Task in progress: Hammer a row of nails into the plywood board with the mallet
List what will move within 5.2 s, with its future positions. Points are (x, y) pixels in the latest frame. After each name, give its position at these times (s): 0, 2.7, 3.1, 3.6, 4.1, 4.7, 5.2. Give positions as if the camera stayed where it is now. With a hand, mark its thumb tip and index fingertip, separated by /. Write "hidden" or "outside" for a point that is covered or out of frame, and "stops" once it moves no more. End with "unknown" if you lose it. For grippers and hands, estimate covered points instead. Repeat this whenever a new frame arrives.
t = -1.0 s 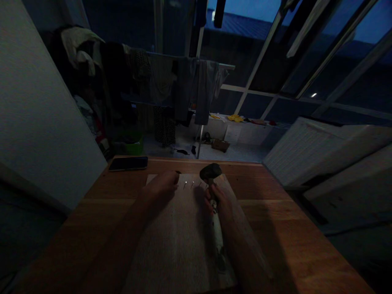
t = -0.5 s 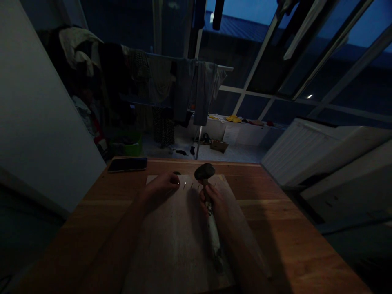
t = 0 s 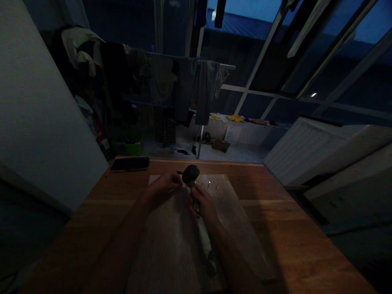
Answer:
mallet with white handle: (199, 214) (210, 211) (200, 212) (187, 216) (203, 211) (225, 207) (223, 209)
right hand: (191, 187)/(189, 191) (205, 184)/(199, 184) (192, 184)/(187, 184) (180, 191)/(178, 194) (197, 186)/(192, 186) (225, 178)/(217, 175) (220, 179)/(212, 176)

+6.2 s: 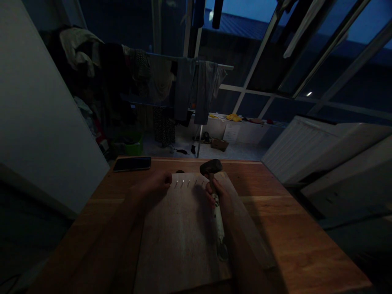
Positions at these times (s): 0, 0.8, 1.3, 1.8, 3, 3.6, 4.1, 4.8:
mallet with white handle: (217, 205) (185, 211) (182, 216) (220, 226) (283, 225) (283, 225) (283, 225) (234, 220)
plywood board: (195, 222) (195, 222) (195, 222) (195, 222) (252, 217) (227, 222) (196, 226) (199, 216)
small steel nail: (170, 183) (170, 184) (174, 186) (178, 188) stops
left hand: (172, 187)/(170, 189) (169, 188)/(171, 187) (171, 188)/(174, 186) (172, 185)/(170, 178) (232, 233)/(228, 219) (196, 234)/(195, 219) (162, 249)/(167, 231) (180, 283)/(190, 237)
right hand: (213, 179)/(206, 177) (178, 184)/(175, 187) (173, 190)/(171, 195) (222, 200)/(213, 206) unknown

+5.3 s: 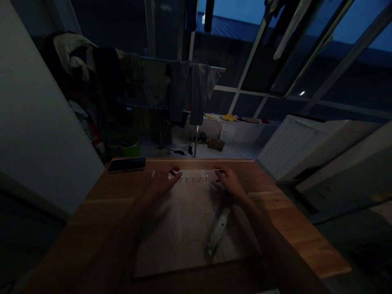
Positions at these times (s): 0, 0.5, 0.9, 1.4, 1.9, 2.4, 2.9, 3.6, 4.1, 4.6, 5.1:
plywood board: (191, 213) (191, 213) (191, 213) (191, 213) (191, 213) (191, 213) (191, 213) (194, 212) (189, 212) (170, 213) (144, 212)
left hand: (181, 174)/(180, 173) (179, 169)/(177, 173) (179, 178)/(181, 175) (182, 179)/(184, 180) (189, 178)/(190, 178) (192, 182)/(190, 184) (188, 181)/(188, 178) (159, 257)/(166, 238) (155, 257)/(162, 237) (128, 264)/(136, 244) (87, 261)/(103, 240)
right hand: (217, 172)/(212, 169) (210, 165)/(207, 167) (209, 172)/(203, 171) (198, 176)/(195, 180) (196, 177)/(192, 180) (196, 189)/(190, 191) (220, 198)/(215, 196) (252, 249)/(248, 231) (246, 247)/(243, 230) (227, 250)/(224, 230) (199, 249)/(197, 228)

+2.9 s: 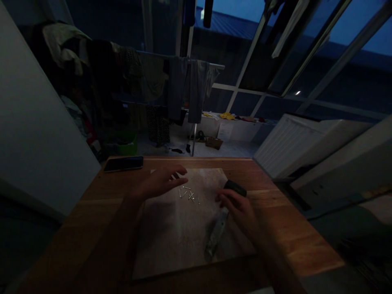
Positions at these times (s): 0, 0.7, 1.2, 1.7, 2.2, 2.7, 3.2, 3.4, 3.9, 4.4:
plywood board: (190, 212) (193, 211) (188, 211) (168, 212) (143, 211) (133, 213) (148, 213) (166, 211) (191, 216) (190, 217)
left hand: (188, 180)/(187, 177) (159, 257)/(165, 238) (154, 257)/(162, 237) (126, 264)/(134, 244) (83, 264)/(99, 241) (73, 256)/(81, 241) (100, 262)/(110, 245) (120, 261)/(130, 247) (166, 251)/(168, 236) (203, 212)/(198, 194)
right hand: (220, 196)/(215, 195) (250, 246)/(247, 228) (244, 244)/(242, 227) (226, 248)/(223, 228) (198, 248)/(196, 226) (185, 252)/(182, 231) (206, 248)/(198, 235) (224, 246)/(216, 236) (253, 246)/(246, 236) (217, 210)/(218, 199)

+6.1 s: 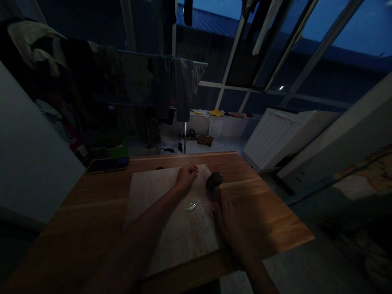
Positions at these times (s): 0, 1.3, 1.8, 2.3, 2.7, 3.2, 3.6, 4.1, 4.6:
mallet with white handle: (224, 212) (220, 208) (220, 209) (215, 201) (211, 195) (212, 195) (218, 206) (219, 208) (221, 209)
left hand: (198, 171)/(199, 169) (198, 174)/(200, 173) (197, 174)/(198, 174) (197, 173)/(198, 175) (195, 174)/(199, 174) (197, 174)/(199, 175) (196, 174)/(197, 174) (201, 207)/(198, 202) (189, 183)/(190, 181)
right hand: (216, 202)/(216, 189) (211, 184)/(213, 190) (210, 180)/(209, 187) unknown

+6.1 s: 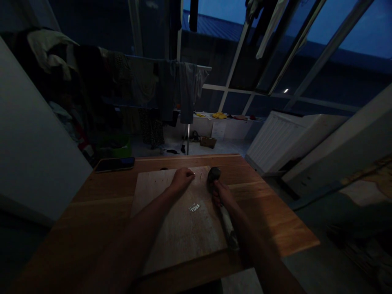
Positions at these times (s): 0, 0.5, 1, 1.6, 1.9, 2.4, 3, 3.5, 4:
mallet with white handle: (222, 207) (213, 198) (212, 195) (207, 201) (216, 199) (223, 218) stops
left hand: (194, 176)/(194, 176) (194, 176)/(196, 177) (193, 176)/(195, 177) (193, 177)/(194, 178) (194, 177)/(194, 178) (195, 186)/(191, 187) (190, 204)/(189, 202) (182, 178)/(185, 181) unknown
right hand: (213, 177)/(212, 185) (202, 169)/(201, 176) (200, 167)/(198, 174) (198, 169)/(197, 177) (205, 169)/(203, 176) (211, 185)/(211, 193) stops

